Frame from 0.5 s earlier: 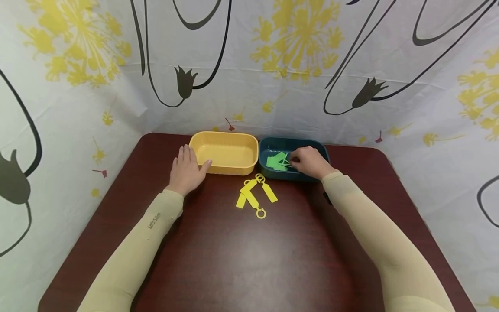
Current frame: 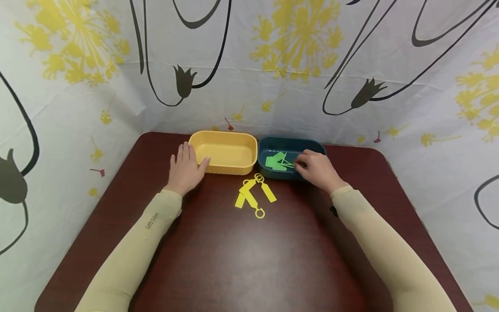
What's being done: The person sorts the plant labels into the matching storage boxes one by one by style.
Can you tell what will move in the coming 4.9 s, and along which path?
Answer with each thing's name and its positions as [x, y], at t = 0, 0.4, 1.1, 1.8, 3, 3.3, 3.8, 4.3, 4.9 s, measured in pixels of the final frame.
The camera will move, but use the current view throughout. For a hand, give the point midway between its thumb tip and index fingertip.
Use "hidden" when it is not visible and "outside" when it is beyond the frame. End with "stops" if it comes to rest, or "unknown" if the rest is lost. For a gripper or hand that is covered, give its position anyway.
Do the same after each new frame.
left hand: [204, 152] [206, 149] [223, 166] [242, 184] [246, 191] [245, 191] [245, 192] [244, 194] [238, 193]
right hand: [299, 165] [315, 161] [323, 155] stops

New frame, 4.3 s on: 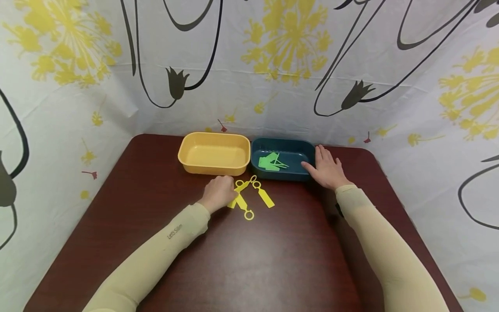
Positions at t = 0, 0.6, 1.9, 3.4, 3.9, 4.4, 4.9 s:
yellow plant label with ring: [243, 185] [239, 185] [221, 152] [215, 154] stops
left hand: [238, 195] [231, 194] [213, 156] [207, 154] [206, 157] [211, 155] [219, 153]

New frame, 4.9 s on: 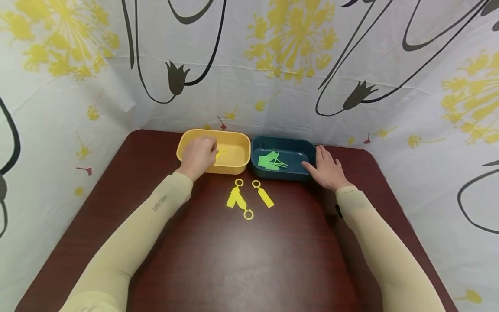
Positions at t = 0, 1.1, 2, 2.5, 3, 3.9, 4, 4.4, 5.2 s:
yellow plant label with ring: [242, 204] [242, 204] [242, 204] [243, 203] [245, 201] [247, 197] [249, 195] [250, 188] [236, 160]
left hand: [219, 152] [237, 177] [246, 197] [244, 198] [242, 199] [242, 195] [243, 193] [243, 187] [230, 162]

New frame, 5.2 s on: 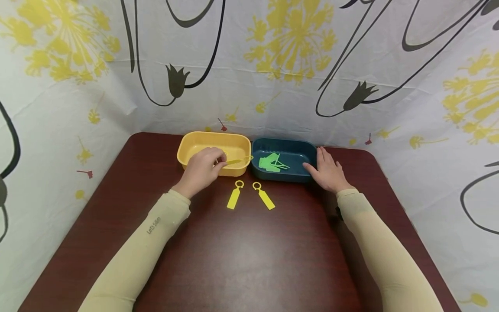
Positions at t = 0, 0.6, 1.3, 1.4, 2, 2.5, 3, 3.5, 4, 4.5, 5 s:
yellow plant label with ring: [236, 161] [228, 152] [224, 152] [223, 151] [221, 156] stops
left hand: [230, 164] [223, 154] [219, 151] [218, 150] [214, 150] [214, 154] [213, 154] [216, 153] [218, 154] [219, 154] [227, 160]

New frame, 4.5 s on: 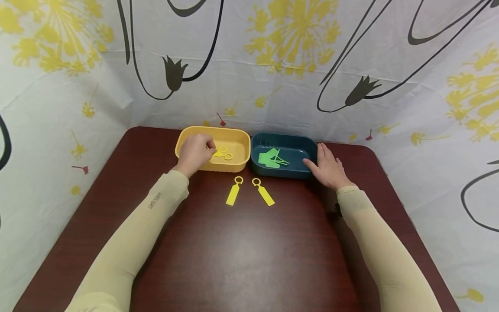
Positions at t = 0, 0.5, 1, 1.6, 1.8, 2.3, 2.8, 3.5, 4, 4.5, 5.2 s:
yellow plant label with ring: [235, 191] [235, 191] [235, 191] [235, 191] [235, 191] [233, 189] [235, 191] [239, 189] [237, 176] [227, 158] [217, 142]
left hand: [219, 150] [227, 157] [238, 176] [240, 191] [240, 192] [236, 192] [235, 192] [239, 193] [237, 181] [230, 162] [217, 146]

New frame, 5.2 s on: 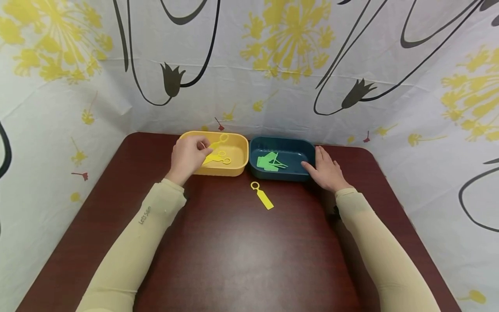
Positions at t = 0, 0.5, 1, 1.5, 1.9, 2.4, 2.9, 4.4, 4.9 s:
yellow plant label with ring: [214, 146] [211, 145] [210, 144] [213, 147] [212, 151] [210, 155] stops
left hand: [215, 150] [211, 148] [211, 147] [213, 148] [208, 149] [204, 149] [206, 148] [210, 144] [213, 147]

